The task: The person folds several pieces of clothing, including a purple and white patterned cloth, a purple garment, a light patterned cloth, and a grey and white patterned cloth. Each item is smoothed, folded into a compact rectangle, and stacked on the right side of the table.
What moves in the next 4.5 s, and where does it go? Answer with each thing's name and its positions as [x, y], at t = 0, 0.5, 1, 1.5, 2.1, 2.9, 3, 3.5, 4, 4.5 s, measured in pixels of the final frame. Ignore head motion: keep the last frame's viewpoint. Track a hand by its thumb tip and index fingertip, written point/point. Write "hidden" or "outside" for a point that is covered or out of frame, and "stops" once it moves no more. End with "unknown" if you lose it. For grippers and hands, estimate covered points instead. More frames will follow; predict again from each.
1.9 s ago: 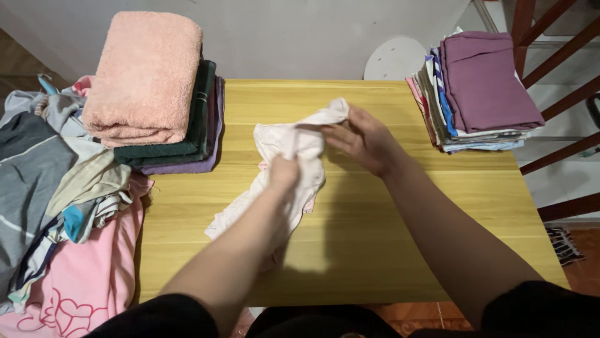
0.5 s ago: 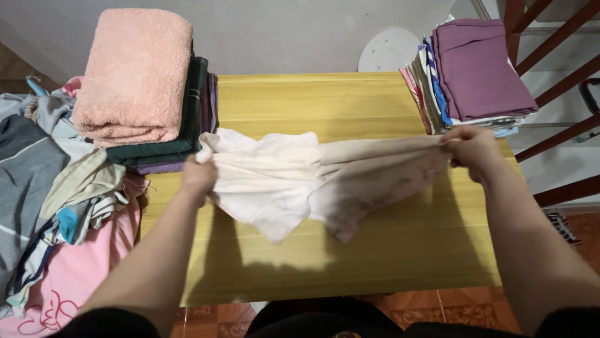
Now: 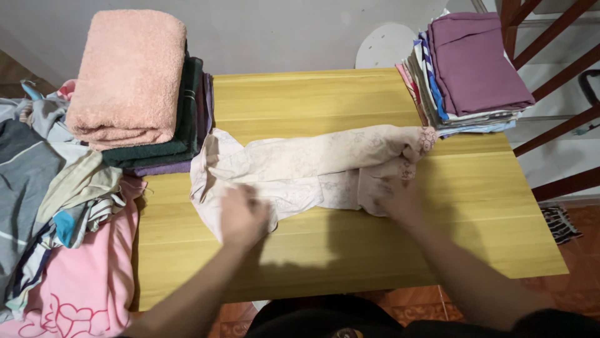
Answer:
pale pink patterned cloth: [305, 174] [322, 211] [331, 221] [335, 210] [328, 199] [324, 172] [324, 171] [324, 183] [325, 184] [336, 195]
left hand: [267, 207]/[250, 194] [230, 248]/[239, 237] [267, 158]/[267, 149] [254, 148]/[248, 145] [243, 135]/[237, 136] [266, 154]/[247, 129] [280, 194]/[257, 169] [289, 244]/[259, 206] [222, 233]/[192, 212] [244, 254]/[214, 229]
right hand: [375, 196]/[389, 175] [448, 219]/[445, 214] [412, 150]/[406, 142] [426, 198]/[426, 193] [426, 164]/[426, 157] [399, 161]/[400, 137] [404, 193]/[408, 167] [422, 219]/[432, 190] [463, 221]/[494, 221] [481, 237]/[486, 234]

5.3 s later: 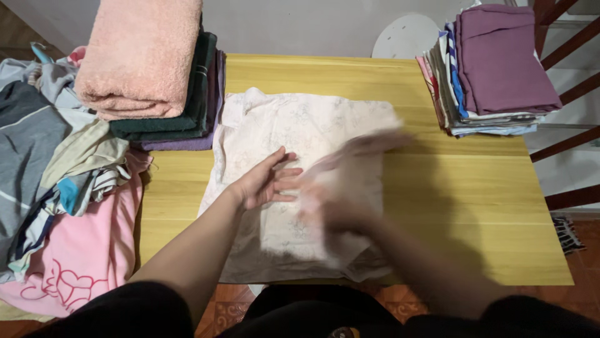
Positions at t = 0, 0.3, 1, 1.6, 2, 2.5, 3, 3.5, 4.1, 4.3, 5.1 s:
pale pink patterned cloth: [314, 183] [297, 187] [326, 177] [330, 178] [330, 177] [315, 182] [307, 183] [308, 178] [323, 186] [331, 184] [340, 185]
left hand: [280, 152]/[294, 162] [304, 199]/[285, 174] [323, 217]/[328, 183] [311, 218]/[309, 218] [301, 227]/[299, 215] [254, 258]/[251, 248] [233, 259]/[225, 256] [225, 240]/[217, 237] [229, 155]/[230, 151] [241, 138]/[242, 134] [248, 130]/[240, 118]
right hand: [293, 222]/[283, 186] [340, 183]/[337, 168] [419, 163]/[405, 150] [426, 108]/[426, 100] [370, 32]/[369, 30] [291, 55]/[288, 55] [296, 108]/[271, 77] [353, 136]/[337, 117] [398, 185]/[408, 158] [394, 192]/[416, 170] [423, 150]/[424, 148]

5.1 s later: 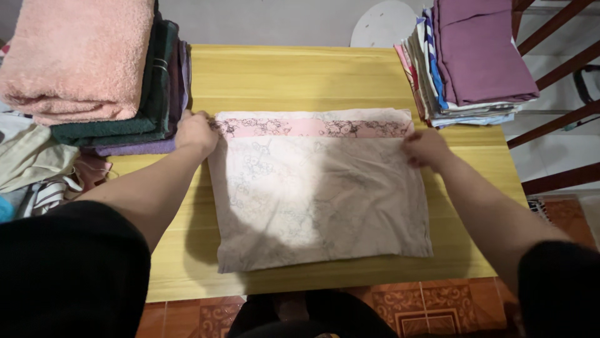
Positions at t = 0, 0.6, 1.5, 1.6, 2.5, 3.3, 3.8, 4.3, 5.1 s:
pale pink patterned cloth: [319, 186] [317, 183] [313, 171] [311, 171] [312, 172] [312, 172] [312, 172] [307, 169] [311, 166]
left hand: [217, 132]/[208, 119] [205, 125]/[200, 125] [211, 121]/[194, 102] [216, 122]/[203, 114] [260, 195]/[248, 168] [269, 214]/[251, 187] [244, 214]/[220, 187] [326, 169]/[319, 133] [326, 116]/[324, 108]
right hand: [402, 145]/[404, 143] [408, 123]/[412, 124] [386, 124]/[399, 104] [380, 126]/[385, 109] [384, 206]/[400, 177] [352, 182]/[361, 155] [401, 189]/[424, 171] [400, 188]/[411, 175] [397, 147]/[379, 151]

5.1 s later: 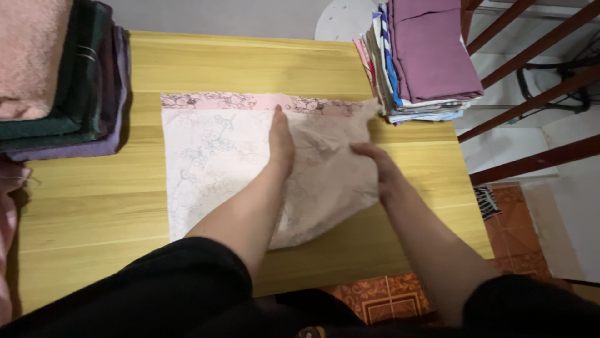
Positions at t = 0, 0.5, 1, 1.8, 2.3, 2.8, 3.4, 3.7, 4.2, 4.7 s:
pale pink patterned cloth: [267, 167] [249, 170] [243, 168] [232, 172] [226, 176] [226, 180] [236, 166] [252, 156] [262, 161] [264, 160]
left hand: [282, 113]/[281, 105] [245, 87]/[287, 98] [232, 100]/[235, 86] [169, 121]/[166, 106] [195, 216]/[189, 195] [224, 256]/[203, 212] [184, 212]/[195, 182] [213, 215]/[207, 193] [196, 205]/[207, 189] [184, 203]/[202, 184]
right hand: [353, 147]/[336, 151] [279, 159]/[272, 131] [230, 207]/[240, 156] [180, 264]/[168, 217] [251, 186]/[231, 178] [268, 171]/[241, 153] [274, 185]/[263, 152] [276, 193]/[281, 157] [273, 198]/[291, 168] [293, 197]/[296, 167]

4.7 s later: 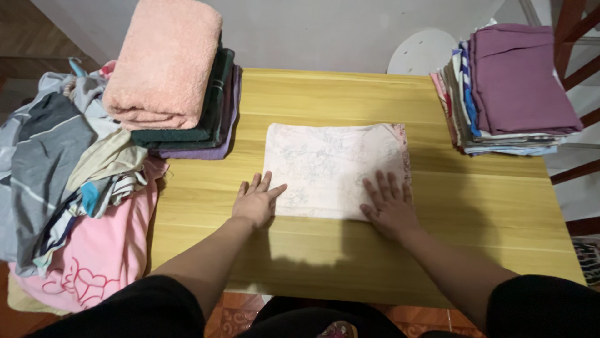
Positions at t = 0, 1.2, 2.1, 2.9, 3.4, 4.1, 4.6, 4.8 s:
pale pink patterned cloth: [337, 171] [342, 170] [361, 168] [372, 167] [376, 170] [352, 178] stops
left hand: [272, 199]/[286, 186] [284, 185]/[279, 166] [357, 180]/[349, 137] [339, 188]/[332, 164] [342, 199]/[345, 172] [318, 212]/[316, 178] [347, 184]/[339, 154] [346, 187]/[337, 152]
right hand: [362, 207]/[366, 180] [342, 155]/[343, 145] [348, 124]/[335, 136] [383, 136]/[379, 127] [394, 152]/[401, 131] [369, 176]/[381, 141] [347, 191]/[349, 165] [356, 199]/[365, 172]

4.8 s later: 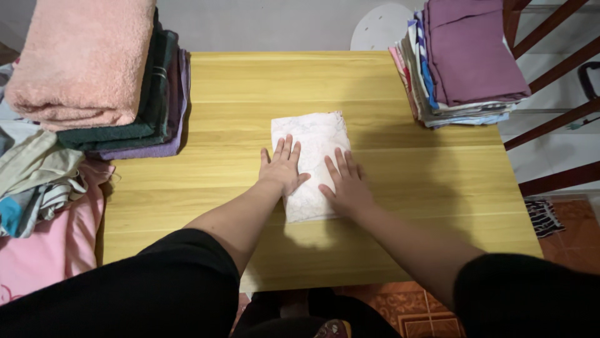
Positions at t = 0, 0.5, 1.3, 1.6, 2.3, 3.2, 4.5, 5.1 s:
pale pink patterned cloth: [312, 165] [315, 166] [324, 175] [340, 168] [435, 71] [461, 52] [471, 46] [471, 46]
left hand: [309, 176]/[297, 141] [289, 165]/[266, 148] [298, 168]/[293, 166] [311, 157]/[306, 154] [392, 65]/[378, 55] [421, 74]/[408, 31] [431, 81]/[402, 55] [293, 105]/[275, 103]
right hand: [320, 187]/[328, 158] [352, 155]/[371, 145] [343, 162]/[345, 160] [361, 153]/[361, 146] [471, 54]/[463, 50] [489, 57]/[497, 38] [464, 59]/[477, 34] [392, 91]/[379, 89]

